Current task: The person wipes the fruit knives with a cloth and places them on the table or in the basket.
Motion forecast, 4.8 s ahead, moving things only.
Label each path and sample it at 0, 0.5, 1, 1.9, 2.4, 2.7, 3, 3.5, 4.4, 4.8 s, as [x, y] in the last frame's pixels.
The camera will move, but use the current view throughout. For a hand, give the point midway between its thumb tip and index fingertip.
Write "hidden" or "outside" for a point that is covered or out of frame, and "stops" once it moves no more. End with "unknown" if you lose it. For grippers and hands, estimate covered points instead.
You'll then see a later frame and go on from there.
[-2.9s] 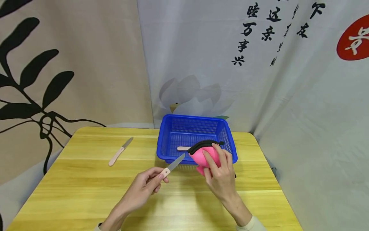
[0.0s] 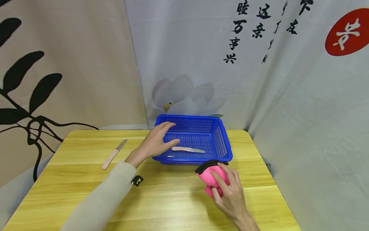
pink cloth with black trim: [213, 176] [206, 177] [198, 178] [172, 177] [171, 175] [175, 174] [176, 172] [178, 171] [180, 169] [182, 166]
fruit knife with pale pink handle: [115, 153] [115, 153] [115, 153] [115, 153] [115, 151] [116, 151] [117, 152] [113, 154] [131, 154] [148, 160]
left hand: [173, 132] [152, 137] [125, 147] [109, 156] [113, 154] [113, 153] [112, 155] [108, 156] [127, 157] [144, 164]
right hand: [210, 178] [204, 180] [197, 181] [170, 180] [170, 179] [174, 177] [175, 177] [176, 175] [180, 172] [181, 170]

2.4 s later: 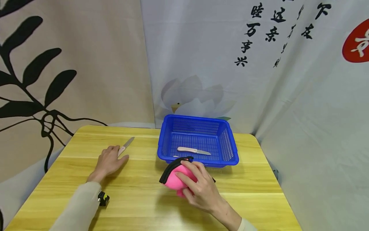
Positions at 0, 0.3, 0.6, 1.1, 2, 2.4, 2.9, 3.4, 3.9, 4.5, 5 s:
pink cloth with black trim: [178, 175] [181, 174] [182, 173] [184, 172] [187, 170] [189, 167] [183, 166] [179, 169] [181, 168] [188, 166] [198, 162]
fruit knife with pale pink handle: [123, 148] [124, 148] [125, 149] [122, 151] [140, 152] [156, 159] [162, 165] hidden hidden [166, 169] [163, 168]
left hand: [121, 151] [120, 150] [119, 152] [116, 152] [134, 154] [151, 162] [158, 166] [164, 169] [163, 170] [161, 170] [160, 170]
right hand: [176, 179] [180, 177] [182, 177] [183, 176] [187, 173] [188, 171] [181, 170] [175, 173] [179, 171] [185, 169] [194, 165]

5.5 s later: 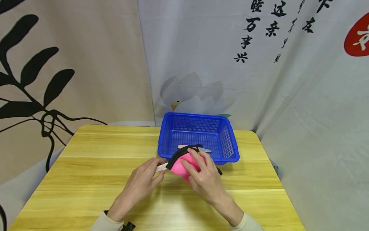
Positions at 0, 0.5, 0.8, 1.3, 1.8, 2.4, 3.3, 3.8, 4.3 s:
pink cloth with black trim: [185, 163] [179, 168] [182, 167] [186, 163] [192, 162] [187, 162] [183, 165] [188, 164] [195, 162]
right hand: [182, 166] [177, 169] [178, 170] [181, 167] [189, 163] [184, 165] [178, 169] [183, 168] [191, 165]

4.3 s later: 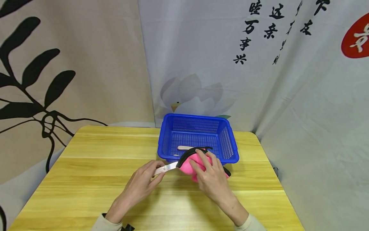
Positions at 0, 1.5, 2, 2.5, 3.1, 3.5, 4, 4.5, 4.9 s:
pink cloth with black trim: [194, 162] [185, 165] [191, 163] [194, 161] [180, 167] [180, 167] [183, 166] [186, 164] [188, 164]
right hand: [191, 165] [182, 169] [187, 166] [191, 164] [177, 169] [175, 170] [180, 169] [182, 168] [183, 169]

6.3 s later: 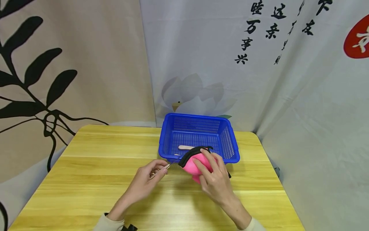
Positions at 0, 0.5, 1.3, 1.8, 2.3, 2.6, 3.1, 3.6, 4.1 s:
pink cloth with black trim: [196, 162] [191, 163] [185, 166] [191, 161] [198, 157] [198, 158] [182, 169] [182, 168] [188, 162]
fruit knife with pale pink handle: [167, 166] [170, 167] [172, 170] [174, 172] [174, 172] [172, 170] [172, 171] stops
left hand: [164, 168] [168, 167] [169, 173] stops
right hand: [195, 166] [189, 167] [180, 170] [188, 164] [195, 160] [196, 161] [178, 172] [177, 171] [186, 165]

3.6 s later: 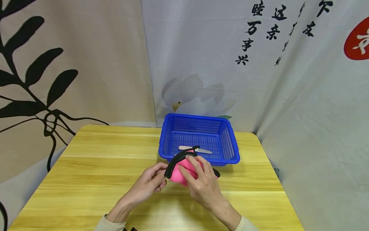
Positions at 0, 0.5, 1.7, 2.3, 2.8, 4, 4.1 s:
pink cloth with black trim: [183, 169] [188, 163] [188, 164] [182, 170] [185, 166] [195, 159] [195, 159]
right hand: [178, 171] [186, 165] [186, 167] [177, 172] [182, 169] [193, 162] [194, 161]

